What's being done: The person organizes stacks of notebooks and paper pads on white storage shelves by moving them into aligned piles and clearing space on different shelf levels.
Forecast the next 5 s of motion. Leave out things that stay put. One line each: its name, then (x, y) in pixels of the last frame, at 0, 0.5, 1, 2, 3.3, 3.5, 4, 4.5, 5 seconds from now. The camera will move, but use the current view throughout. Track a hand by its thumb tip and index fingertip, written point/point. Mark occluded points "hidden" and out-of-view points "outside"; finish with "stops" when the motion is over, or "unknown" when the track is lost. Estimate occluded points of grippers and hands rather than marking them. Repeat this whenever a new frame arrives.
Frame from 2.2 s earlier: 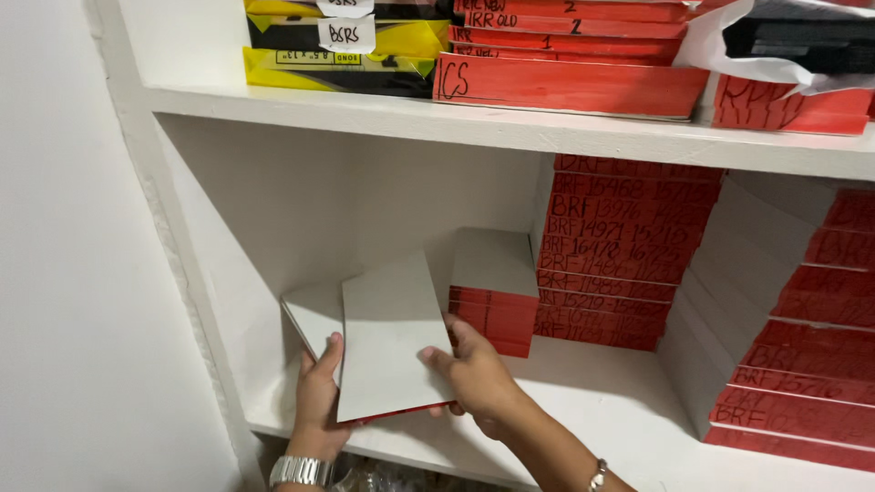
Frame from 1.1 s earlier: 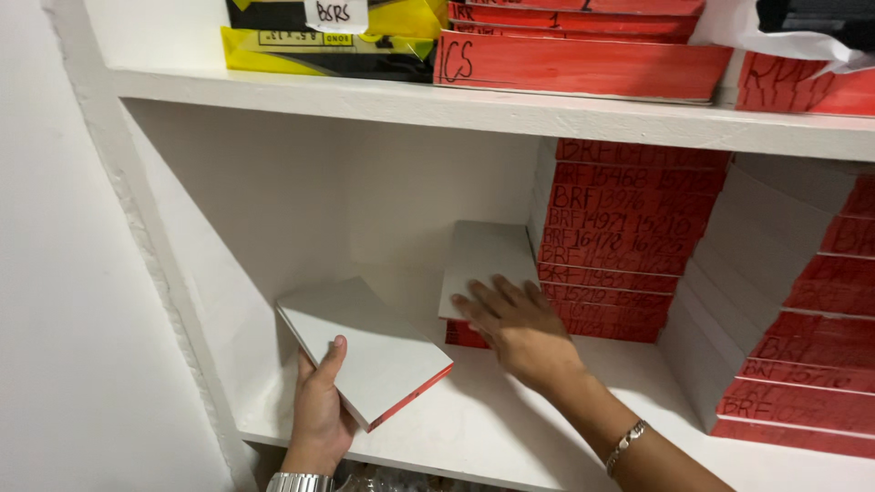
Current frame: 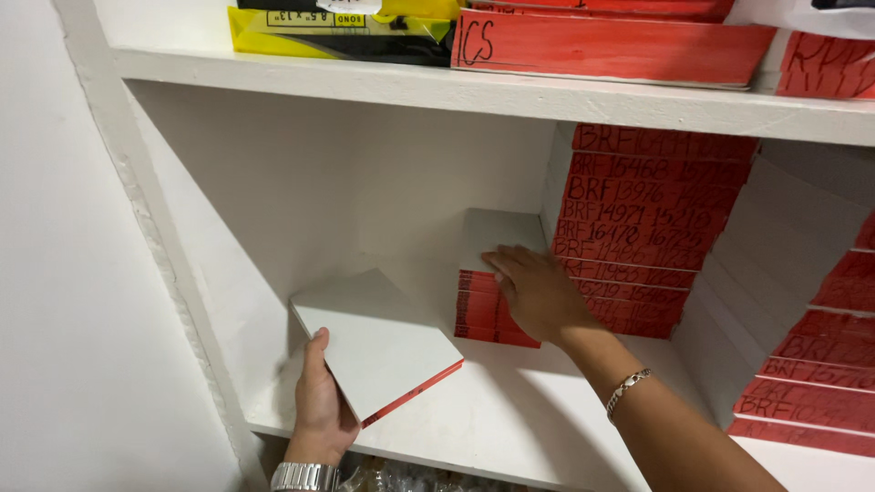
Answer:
grey notebook with red spine: (379, 342) (379, 343) (388, 339) (500, 247) (501, 237) (501, 236) (505, 243) stops
grey notebook with red spine: hidden hidden (308, 323) (383, 347) (383, 349) (382, 349) (383, 347) (391, 347) (411, 345)
left hand: (326, 339)/(353, 340) (324, 346)/(353, 340) (337, 343)/(345, 338) (345, 340)/(344, 329) (344, 341)/(343, 330) (343, 341)/(342, 332) (332, 350)/(353, 344) (346, 351)/(339, 329) (350, 350)/(337, 322)
right hand: (503, 283)/(486, 263) (435, 337)/(440, 347) (422, 342)/(445, 328) (525, 271)/(543, 268) (497, 282)/(488, 262) (499, 279)/(490, 258) (455, 336)/(455, 333) (439, 340)/(448, 351) (440, 345)/(444, 346)

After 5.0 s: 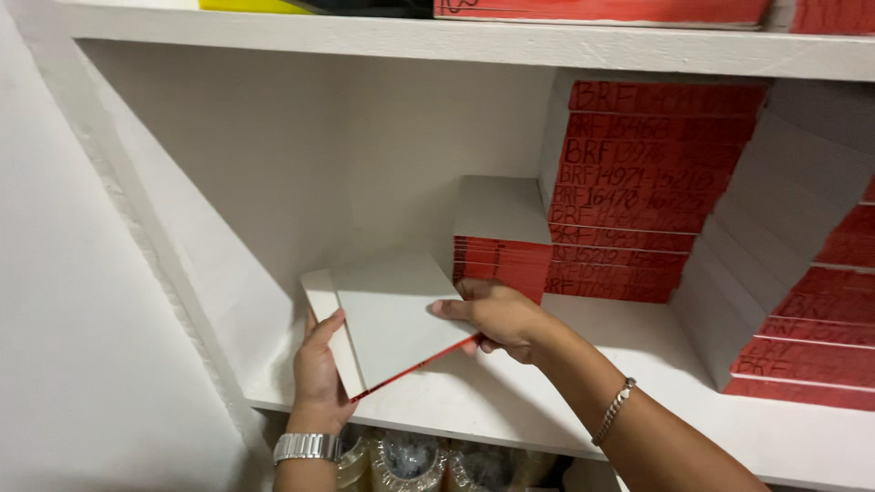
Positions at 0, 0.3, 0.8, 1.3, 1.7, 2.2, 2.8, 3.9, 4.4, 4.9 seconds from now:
grey notebook with red spine: (403, 314) (402, 279) (487, 203) (492, 213) (498, 206) (497, 200) (506, 204) (506, 204) hidden hidden
white notebook with red spine: (327, 309) (350, 345) (378, 320) (378, 322) (378, 323) (379, 322) (376, 323) (431, 231) (494, 221) (505, 209)
left hand: (344, 322)/(330, 296) (345, 321)/(329, 294) (347, 320)/(330, 294) (344, 320)/(327, 292) (345, 321)/(327, 290) (345, 319)/(333, 294) (343, 321)/(324, 293) (333, 316)/(311, 296) (388, 314)/(359, 294) (474, 252)/(452, 243)
right hand: (434, 315)/(439, 315) (449, 294)/(443, 281) (520, 226)/(532, 222) (499, 268)/(530, 225) (496, 262)/(479, 239) (500, 251)/(483, 228) (478, 284)/(478, 270) (473, 273)/(478, 266) (524, 257)/(547, 243) (534, 251)/(554, 239)

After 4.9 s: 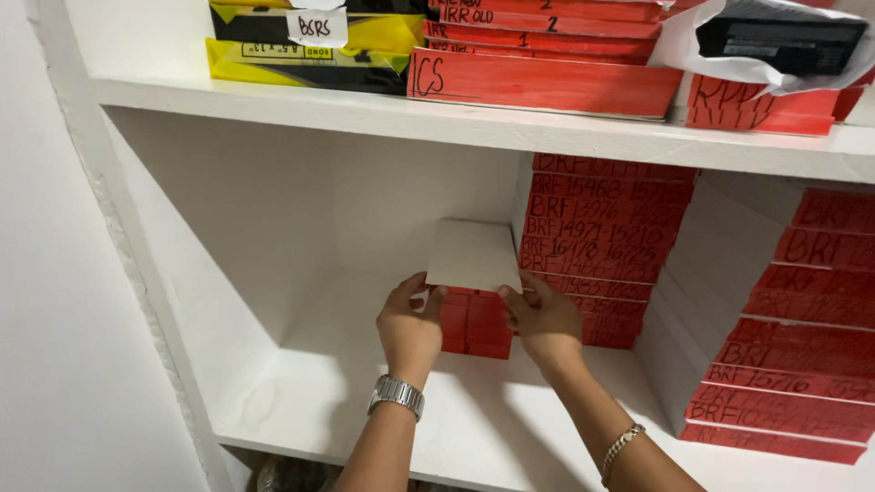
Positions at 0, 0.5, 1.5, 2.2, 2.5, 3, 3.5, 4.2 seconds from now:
white notebook with red spine: (473, 256) (476, 249) (477, 248) (501, 260) (501, 260) hidden hidden hidden
left hand: (443, 294)/(424, 285) (439, 287)/(430, 283) (431, 287)/(426, 281) (606, 418)/(610, 420) outside outside outside outside
right hand: (498, 296)/(518, 285) (517, 294)/(525, 286) (515, 291)/(522, 293) (678, 469)/(662, 448) outside outside outside outside

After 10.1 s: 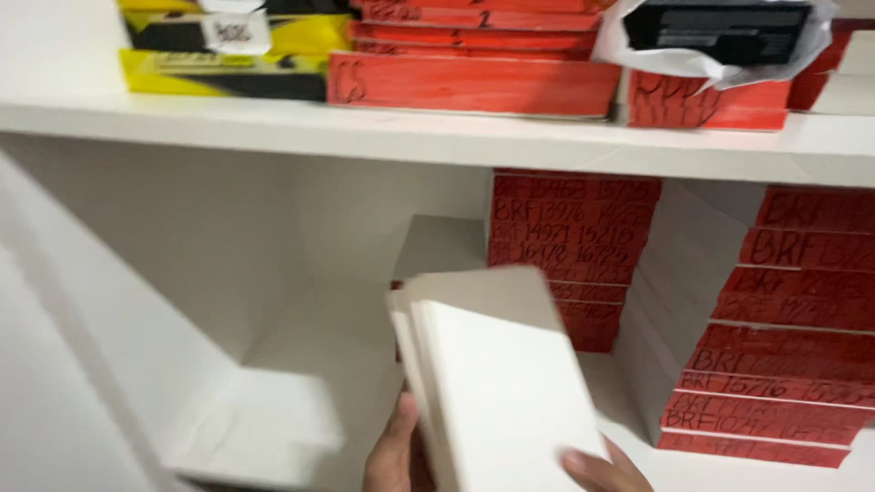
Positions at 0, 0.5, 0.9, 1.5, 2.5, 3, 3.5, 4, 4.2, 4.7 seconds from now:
white notebook with red spine: (506, 376) (325, 390) (310, 372) (343, 297) (429, 247) (431, 245) (435, 245) (429, 255) stops
white notebook with red spine: hidden (250, 370) (237, 374) (322, 394) (322, 382) (325, 381) (326, 383) (310, 380) (294, 383) (318, 377)
bunch of white notebooks with red spines: (414, 362) (232, 379) (223, 393) (231, 391) (232, 388) (235, 387) (237, 385) (224, 388) (216, 387) (219, 394)
left hand: (406, 398)/(437, 369) (299, 407)/(307, 383) (260, 390)/(301, 377) (266, 390)/(278, 374) (268, 387)/(286, 379) (270, 387)/(280, 377) (272, 387)/(282, 379) (249, 399)/(278, 375) (250, 398)/(283, 377) (263, 399)/(274, 377)
right hand: (569, 461)/(551, 427) (368, 423)/(382, 388) (338, 395)/(374, 363) (392, 317)/(419, 290) (443, 271)/(493, 222) (409, 299)/(379, 282) (439, 302)/(392, 289) (366, 346)/(395, 368) (344, 385)/(390, 400) (360, 385)/(359, 374)

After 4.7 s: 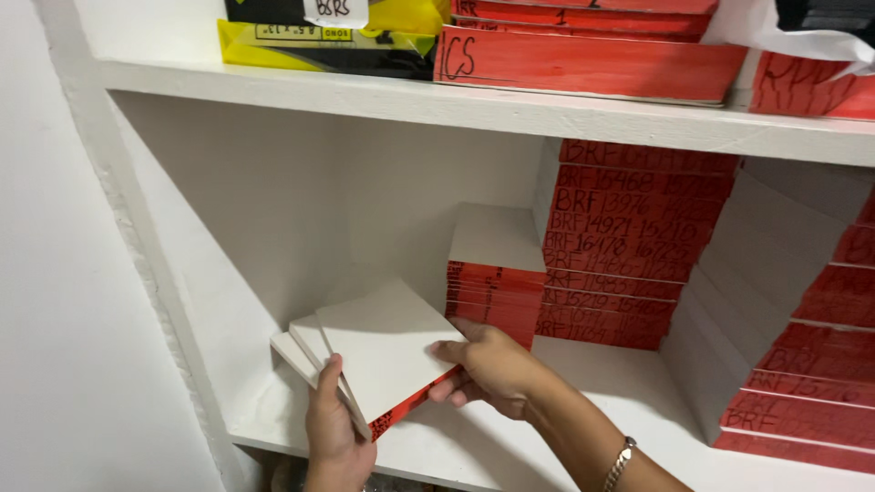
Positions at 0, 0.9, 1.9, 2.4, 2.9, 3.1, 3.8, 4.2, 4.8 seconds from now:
white notebook with red spine: (391, 347) (493, 241) (498, 228) (495, 233) (495, 233) (495, 233) hidden hidden hidden
white notebook with red spine: (313, 342) (382, 357) (384, 358) (382, 359) (387, 349) (392, 341) (468, 233) (497, 242) (496, 232)
bunch of white notebooks with red spines: (295, 358) (298, 354) (301, 353) (298, 353) (308, 358) (309, 356) (376, 363) stops
right hand: (432, 358)/(425, 349) (499, 282)/(528, 254) (505, 267)/(528, 263) (469, 338)/(466, 338) (432, 353)/(460, 339) (436, 340)/(450, 324) (507, 270)/(529, 253) (514, 280)/(555, 256) (491, 279)/(483, 260)

